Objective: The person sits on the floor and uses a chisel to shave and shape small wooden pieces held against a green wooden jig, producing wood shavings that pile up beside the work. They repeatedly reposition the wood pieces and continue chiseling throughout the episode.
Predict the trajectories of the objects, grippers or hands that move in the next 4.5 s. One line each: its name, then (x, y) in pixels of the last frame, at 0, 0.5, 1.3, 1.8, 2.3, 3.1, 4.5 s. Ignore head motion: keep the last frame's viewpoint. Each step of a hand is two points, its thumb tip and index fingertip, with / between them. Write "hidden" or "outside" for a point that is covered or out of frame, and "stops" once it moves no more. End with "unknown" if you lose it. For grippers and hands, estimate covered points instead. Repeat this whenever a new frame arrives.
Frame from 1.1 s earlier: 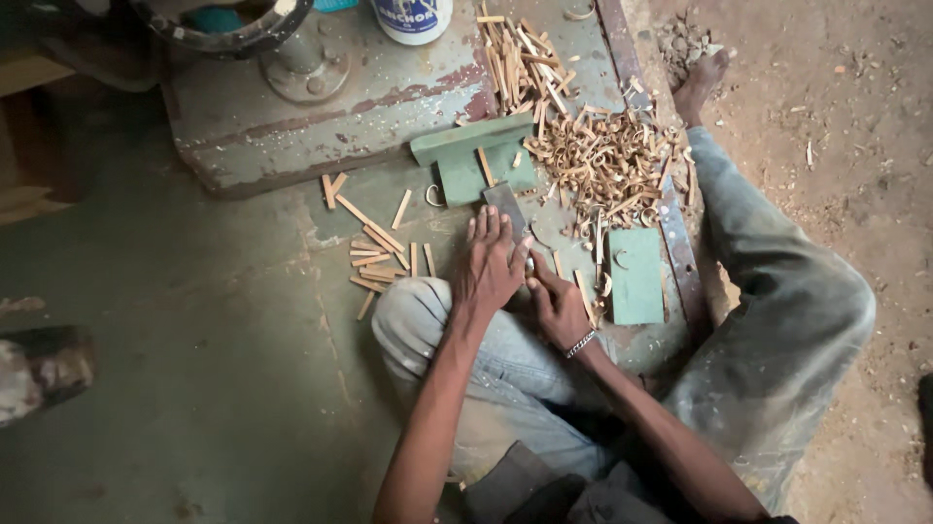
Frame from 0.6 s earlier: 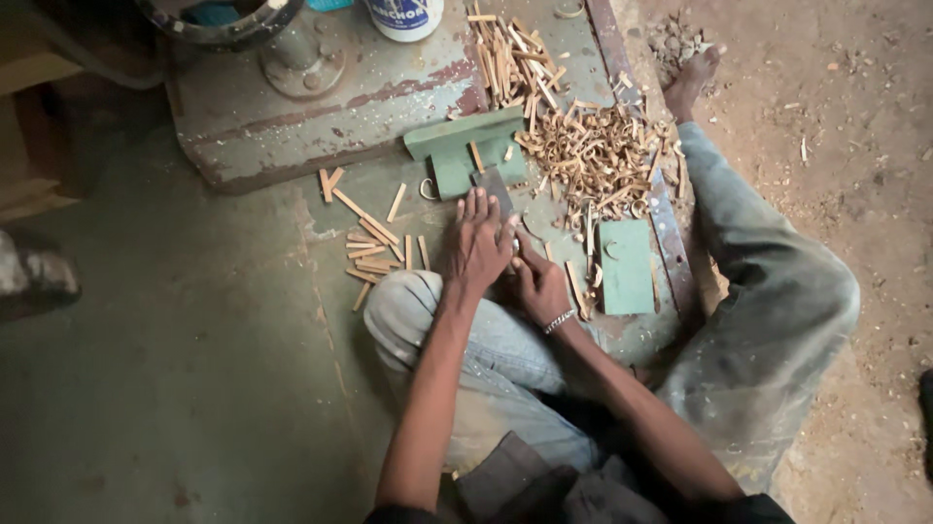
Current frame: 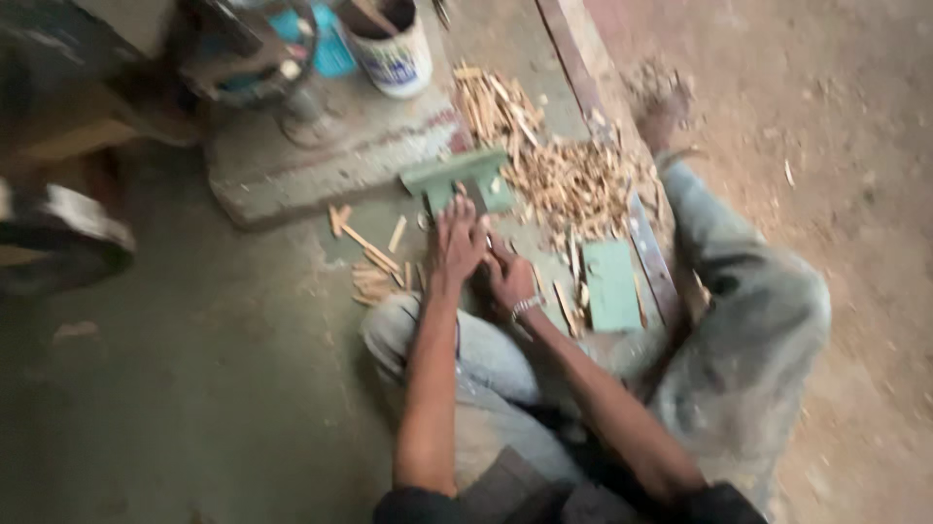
wide chisel with orange handle: (485, 245) (541, 257) (503, 276) (506, 265) (514, 255) (536, 277) (503, 277)
left hand: (490, 209)/(471, 187) (473, 207)/(466, 205) (475, 239)/(475, 235) (508, 252)/(497, 234) (474, 234)/(476, 219) (459, 199)/(455, 189) (504, 261)/(494, 246)
right hand: (478, 241)/(479, 221) (542, 274)/(546, 248) (509, 301)/(514, 272) (509, 285)/(513, 259) (522, 275)/(519, 248) (535, 312)/(550, 278) (509, 296)/(511, 268)

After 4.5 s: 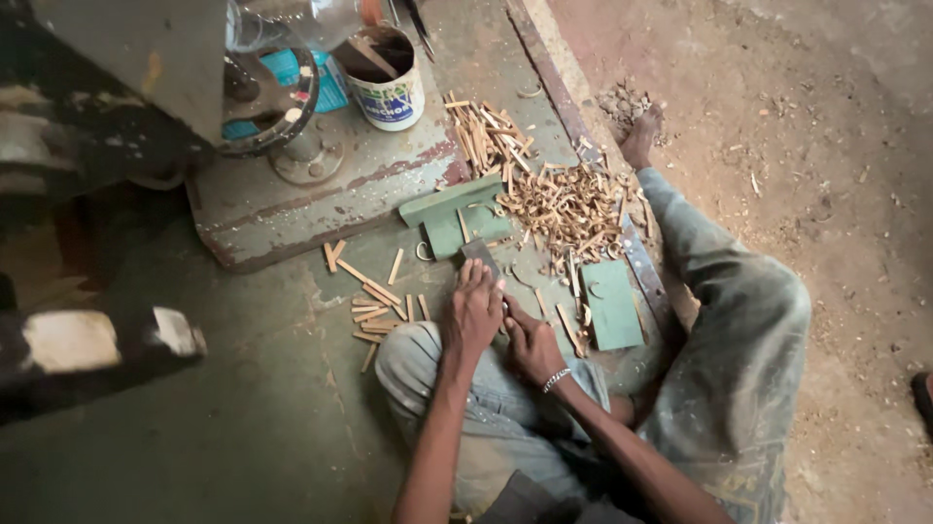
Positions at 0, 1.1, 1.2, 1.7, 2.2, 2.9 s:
wide chisel with orange handle: (499, 300) (488, 269) (489, 269) (553, 289) (545, 291) (527, 306)
small thin wooden stick: (462, 226) (462, 226) (462, 226) (452, 233) (446, 240) (447, 225)
left hand: (499, 283)/(487, 269) (489, 254)/(480, 234) (479, 262)/(476, 241) (443, 251)/(449, 237) (439, 241)/(441, 231) (447, 221)/(432, 219)
right hand: (507, 318)/(506, 290) (491, 278)/(488, 249) (494, 279)/(491, 253) (561, 307)/(556, 284) (552, 312)/(546, 287) (542, 336)/(535, 306)

